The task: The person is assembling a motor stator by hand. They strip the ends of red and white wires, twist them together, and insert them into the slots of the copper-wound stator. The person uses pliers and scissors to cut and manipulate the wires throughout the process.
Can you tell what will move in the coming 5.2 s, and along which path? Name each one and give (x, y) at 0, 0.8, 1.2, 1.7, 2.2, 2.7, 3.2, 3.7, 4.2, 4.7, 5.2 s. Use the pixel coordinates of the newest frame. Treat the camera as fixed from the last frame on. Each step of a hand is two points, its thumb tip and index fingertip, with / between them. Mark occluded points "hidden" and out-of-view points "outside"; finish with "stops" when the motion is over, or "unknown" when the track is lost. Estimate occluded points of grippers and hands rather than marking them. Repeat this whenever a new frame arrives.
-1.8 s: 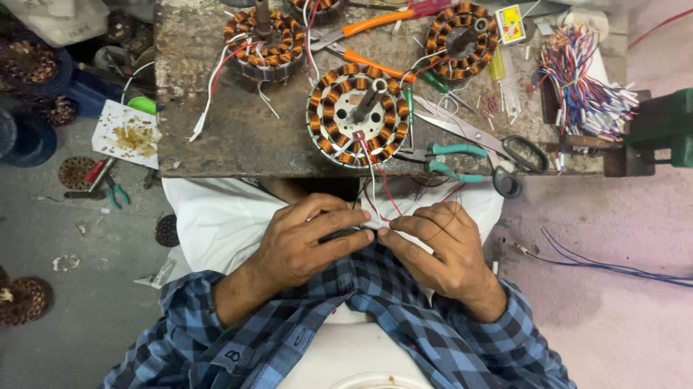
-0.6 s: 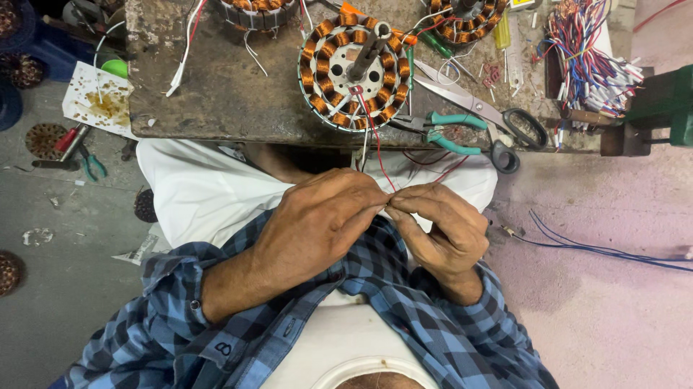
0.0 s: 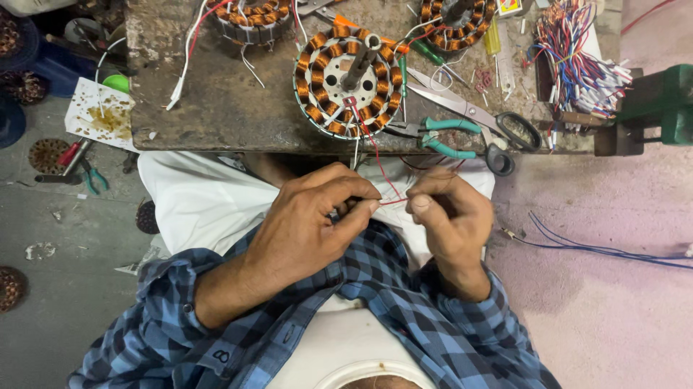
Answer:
bunch of red, white and black lead wires: (374, 164) (372, 163) (367, 150) (355, 147) (355, 149) (351, 148) (355, 149) (360, 150) (364, 148) (362, 148) (354, 161)
thin copper wire strand: hidden hidden hidden hidden hidden (427, 192) (433, 190) hidden hidden hidden (360, 137)
left hand: (373, 205)/(375, 198) (367, 220)/(366, 204) (375, 215)/(376, 196) (365, 203)/(368, 188) (364, 201)/(364, 190) (357, 193)/(358, 184) (360, 198)/(356, 187) (367, 200)/(367, 184) (367, 202)/(371, 181) (364, 201)/(367, 183) (355, 203)/(363, 189)
right hand: (411, 201)/(411, 193) (413, 188)/(418, 170) (379, 204)/(378, 189) (380, 209)/(389, 203) (383, 197)/(380, 189) (371, 190)/(380, 183) (372, 194)/(383, 185) (380, 199)/(377, 203) (389, 186)/(383, 209) (390, 193)/(387, 219) (352, 127)/(358, 101)

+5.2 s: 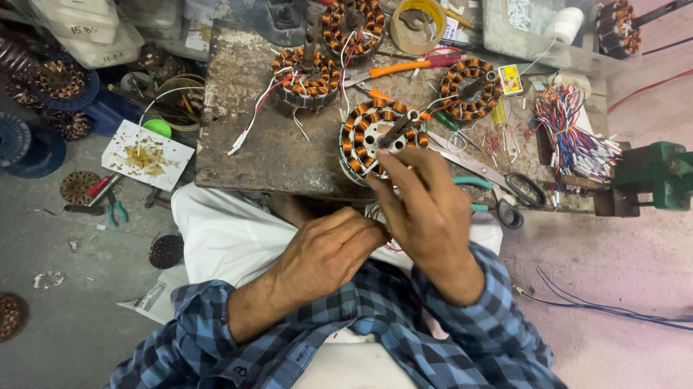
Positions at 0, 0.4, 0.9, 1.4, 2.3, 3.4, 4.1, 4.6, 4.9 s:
bunch of red, white and black lead wires: (374, 210) (377, 201) (380, 192) (383, 193) (388, 194) (389, 201) (387, 198) stops
thin copper wire strand: (381, 189) (402, 190) (394, 188) (397, 190) (394, 200) (402, 223) stops
left hand: (373, 248)/(381, 235) (375, 244)/(380, 231) (365, 208)/(373, 184) (368, 204)/(362, 187) (385, 216)/(384, 206) (394, 230)/(390, 218) stops
right hand: (375, 181)/(382, 160) (435, 155)/(435, 149) (399, 198)/(393, 188) (394, 200)/(388, 190) (403, 217)/(400, 205) (401, 225)/(416, 218) (397, 231)/(409, 214) (402, 225)/(412, 216) (401, 220)/(400, 221)

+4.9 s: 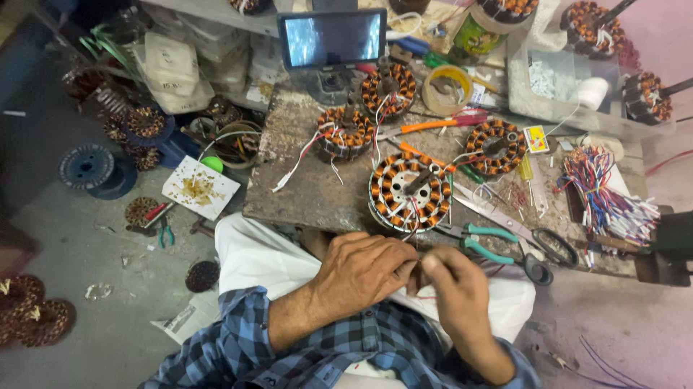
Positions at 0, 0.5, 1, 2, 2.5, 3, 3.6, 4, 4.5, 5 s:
bunch of red, white and black lead wires: (412, 237) (410, 235) (413, 235) (411, 234) (411, 233) (406, 233) (416, 235) (410, 247) (413, 255) (448, 232)
thin copper wire strand: (421, 260) (421, 260) (420, 260) (419, 259) (416, 253) (415, 245) (424, 238) (431, 234) (431, 214) (437, 205)
left hand: (413, 268)/(409, 256) (415, 270)/(410, 258) (413, 265)/(408, 254) (409, 269)/(407, 254) (409, 261)/(405, 250) (411, 255)/(397, 248) (409, 250)/(411, 252) (417, 227)/(405, 212) (422, 197)/(417, 172) (427, 197)/(414, 174)
right hand: (424, 262)/(423, 263) (425, 261)/(434, 258) (429, 264)/(442, 255) (424, 264)/(430, 259) (423, 258)/(427, 247) (424, 249)/(419, 231) (432, 233)/(428, 222) (436, 245)/(451, 240) (429, 268)/(442, 254) (426, 268)/(461, 209)

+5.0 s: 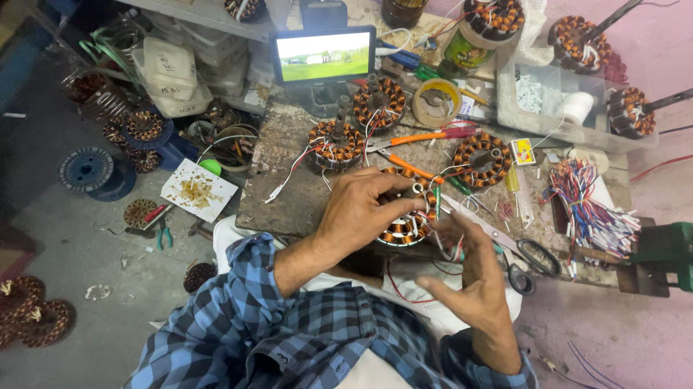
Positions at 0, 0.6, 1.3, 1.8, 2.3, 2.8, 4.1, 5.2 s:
copper-wound stator with white hub and steel shaft: (403, 211) (405, 225) (405, 225) (405, 225) (405, 225) (405, 225) (405, 225) (400, 203)
bunch of red, white and black lead wires: (442, 240) (454, 224) (421, 216) (437, 220) (452, 224) (450, 225) (442, 226) hidden
thin copper wire strand: (431, 214) (448, 191) (477, 121) (498, 112) (518, 118) (520, 121) hidden (348, 132)
left hand: (421, 206)/(408, 184) (436, 189)/(437, 180) (465, 137)/(467, 129) (478, 136)/(484, 124) (493, 143)/(498, 134) (508, 145)/(512, 137) (486, 106)/(486, 115) (352, 144)/(360, 147)
right hand: (422, 275)/(454, 217) (477, 230)/(505, 222) (423, 232)/(422, 217) (415, 225)/(425, 210) (435, 247)/(458, 205) (444, 227)/(447, 216) (430, 232)/(441, 209) (432, 222)/(419, 211)

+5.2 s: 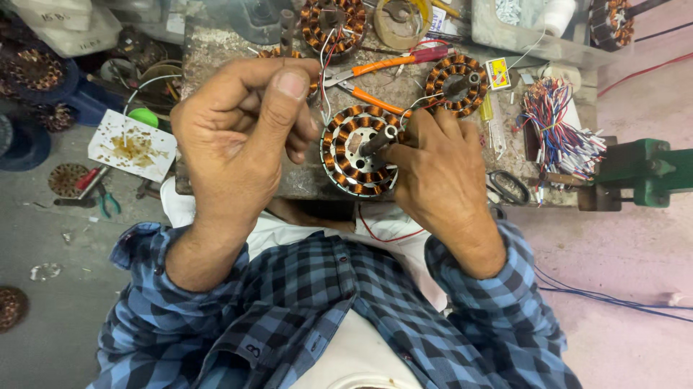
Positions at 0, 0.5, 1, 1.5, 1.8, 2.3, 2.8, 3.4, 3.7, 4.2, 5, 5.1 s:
bunch of red, white and black lead wires: hidden hidden (410, 155) (412, 156) (412, 156) (412, 156) (412, 156) (412, 156) (412, 156) (412, 156) (378, 153) (379, 158)
thin copper wire strand: (286, 62) (269, 71) (230, 86) (281, 90) (332, 129) (387, 170) (422, 197) (407, 201) (405, 206) (446, 172) (450, 137) (446, 133)
left hand: (294, 79)/(307, 83) (273, 93)/(291, 92) (240, 110)/(260, 105) (287, 120)/(313, 113) (375, 209)/(390, 188) (420, 301)/(436, 293) (403, 209)/(406, 180) (382, 199)/(382, 188) (391, 214)/(387, 204) (381, 178)/(356, 132) (368, 145)/(367, 116) (368, 149)/(369, 116)
right hand: (402, 166)/(387, 155) (400, 157)/(385, 148) (436, 150)/(428, 150) (443, 188)/(450, 180) (407, 226)/(385, 199) (478, 213)/(480, 193) (437, 198)/(441, 187) (432, 211)/(435, 198) (417, 213)/(417, 200) (462, 188)/(465, 173) (472, 152)/(474, 136) (468, 147)/(471, 131)

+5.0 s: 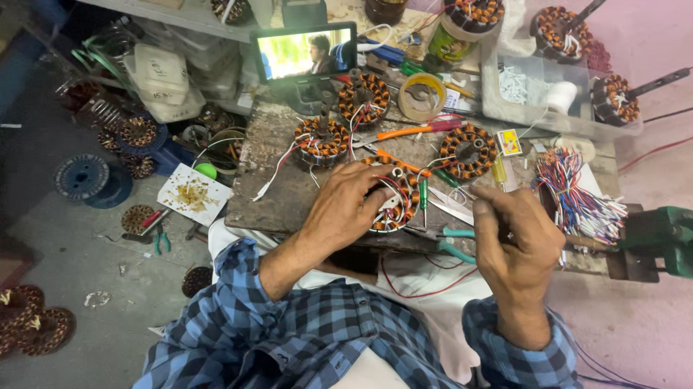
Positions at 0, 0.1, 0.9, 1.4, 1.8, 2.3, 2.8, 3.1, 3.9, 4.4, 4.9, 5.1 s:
copper-wound stator with white hub and steel shaft: (384, 196) (385, 199) (375, 185) (375, 185) (375, 185) (375, 185) (375, 185) (370, 188) (376, 183) (372, 184) (401, 196) (396, 190)
bunch of red, white and black lead wires: (397, 197) (398, 201) (409, 263) (403, 259) (391, 252) (394, 226) (381, 224) stops
thin copper wire strand: (460, 187) (456, 183) (433, 158) (430, 159) (425, 160) (419, 162) (412, 164) (403, 174) (400, 167) (390, 162) hidden hidden
left hand: (390, 191)/(390, 167) (389, 194)/(391, 167) (391, 267)/(408, 261) (389, 262)/(403, 257) (386, 262)/(402, 251) (378, 249)/(391, 232) (369, 227)/(376, 211) (372, 212)/(373, 199) (369, 213)/(371, 198) (364, 215)/(368, 200) (387, 217)/(378, 216) (392, 221)/(383, 216)
right hand: (480, 200)/(480, 186) (476, 196)/(477, 182) (458, 166)/(456, 163) (455, 172)/(443, 157) (456, 169)/(444, 154) (433, 187)/(412, 164) (432, 172)/(420, 156) (415, 182)/(406, 172) (429, 167)/(404, 164) (424, 177)/(400, 163) (445, 181)/(408, 160) (443, 179)/(410, 156)

